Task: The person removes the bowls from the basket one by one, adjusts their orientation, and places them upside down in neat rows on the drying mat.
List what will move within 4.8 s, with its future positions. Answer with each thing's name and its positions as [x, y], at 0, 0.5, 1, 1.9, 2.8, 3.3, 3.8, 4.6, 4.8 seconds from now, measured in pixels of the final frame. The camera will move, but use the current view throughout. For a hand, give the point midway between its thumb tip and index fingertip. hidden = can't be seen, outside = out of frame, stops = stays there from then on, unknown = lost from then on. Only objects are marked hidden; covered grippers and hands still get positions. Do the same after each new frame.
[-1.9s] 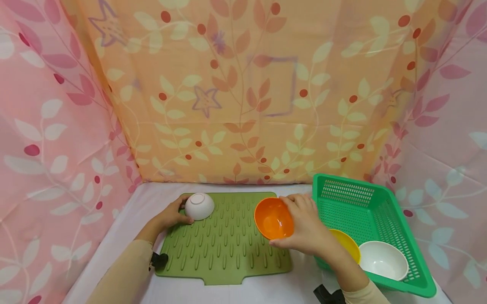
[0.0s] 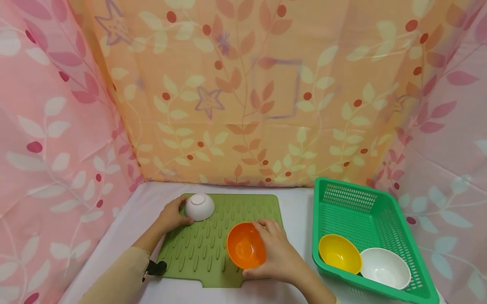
orange bowl: [247, 246] [247, 244] [249, 242] [253, 236] [255, 235] [252, 236] [244, 232] stops
left hand: [189, 210] [185, 197] [203, 206] [236, 229] [240, 240] [238, 239] [232, 234] stops
right hand: [245, 249] [246, 247] [248, 245] [251, 240] [253, 239] [251, 240] [254, 232] stops

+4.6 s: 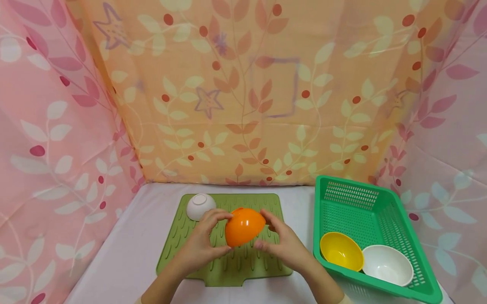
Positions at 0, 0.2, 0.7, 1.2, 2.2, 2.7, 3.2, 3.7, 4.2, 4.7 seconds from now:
orange bowl: [244, 227] [246, 228] [247, 230] [250, 228] [247, 234] [244, 233] [243, 231] [244, 229] [243, 216] [244, 203]
left hand: [231, 236] [232, 237] [236, 240] [236, 233] [239, 238] [238, 236] [236, 234] [236, 233] [236, 219] [238, 205]
right hand: [256, 226] [255, 227] [253, 230] [254, 225] [253, 231] [252, 235] [251, 233] [252, 231] [252, 218] [254, 205]

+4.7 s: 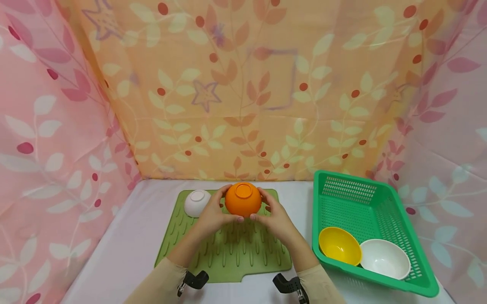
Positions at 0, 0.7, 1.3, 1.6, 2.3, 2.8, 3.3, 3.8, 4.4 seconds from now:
right hand: [253, 201] [255, 196] [255, 200] [255, 201] [255, 203] [255, 203] [255, 201] [245, 195] [259, 185]

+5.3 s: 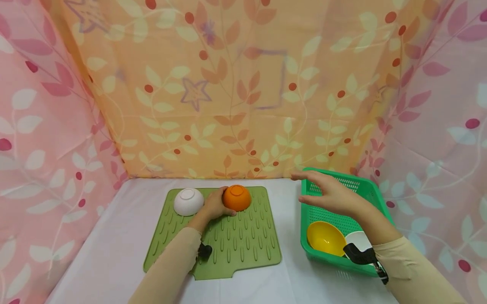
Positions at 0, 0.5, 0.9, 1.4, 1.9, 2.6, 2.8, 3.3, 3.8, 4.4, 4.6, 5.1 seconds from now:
yellow bowl: [326, 239] [326, 239] [326, 239] [326, 239] [328, 238] [326, 235] [327, 236] [324, 228] [328, 209] [330, 193] [323, 193] [298, 203]
right hand: [295, 189] [308, 208] [315, 225] [320, 227] [325, 233] [326, 235] [328, 235] [326, 229] [328, 212] [329, 196] [323, 196] [297, 205]

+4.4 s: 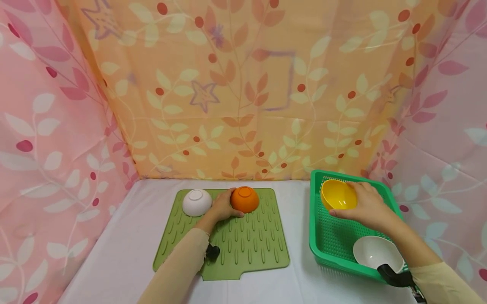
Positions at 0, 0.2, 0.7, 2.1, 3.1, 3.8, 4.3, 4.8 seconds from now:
yellow bowl: [339, 196] [332, 196] [306, 206] [253, 246] [254, 245] [257, 243] [258, 242] [264, 236]
right hand: [338, 198] [332, 199] [305, 208] [249, 249] [251, 247] [253, 245] [254, 245] [260, 240]

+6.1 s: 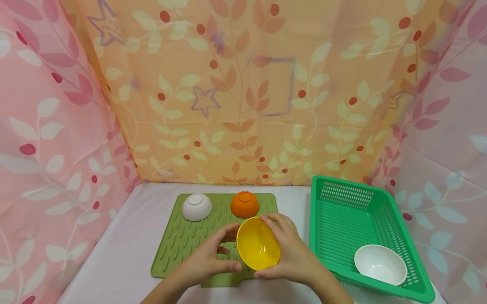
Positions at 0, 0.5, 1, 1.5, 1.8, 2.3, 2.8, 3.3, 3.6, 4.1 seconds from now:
yellow bowl: [258, 243] [256, 245] [255, 245] [253, 241] [250, 239] [247, 235] [248, 235] [250, 238] stops
right hand: [255, 247] [253, 249] [251, 250] [252, 247] [253, 243] [262, 230] [259, 231] [257, 234] stops

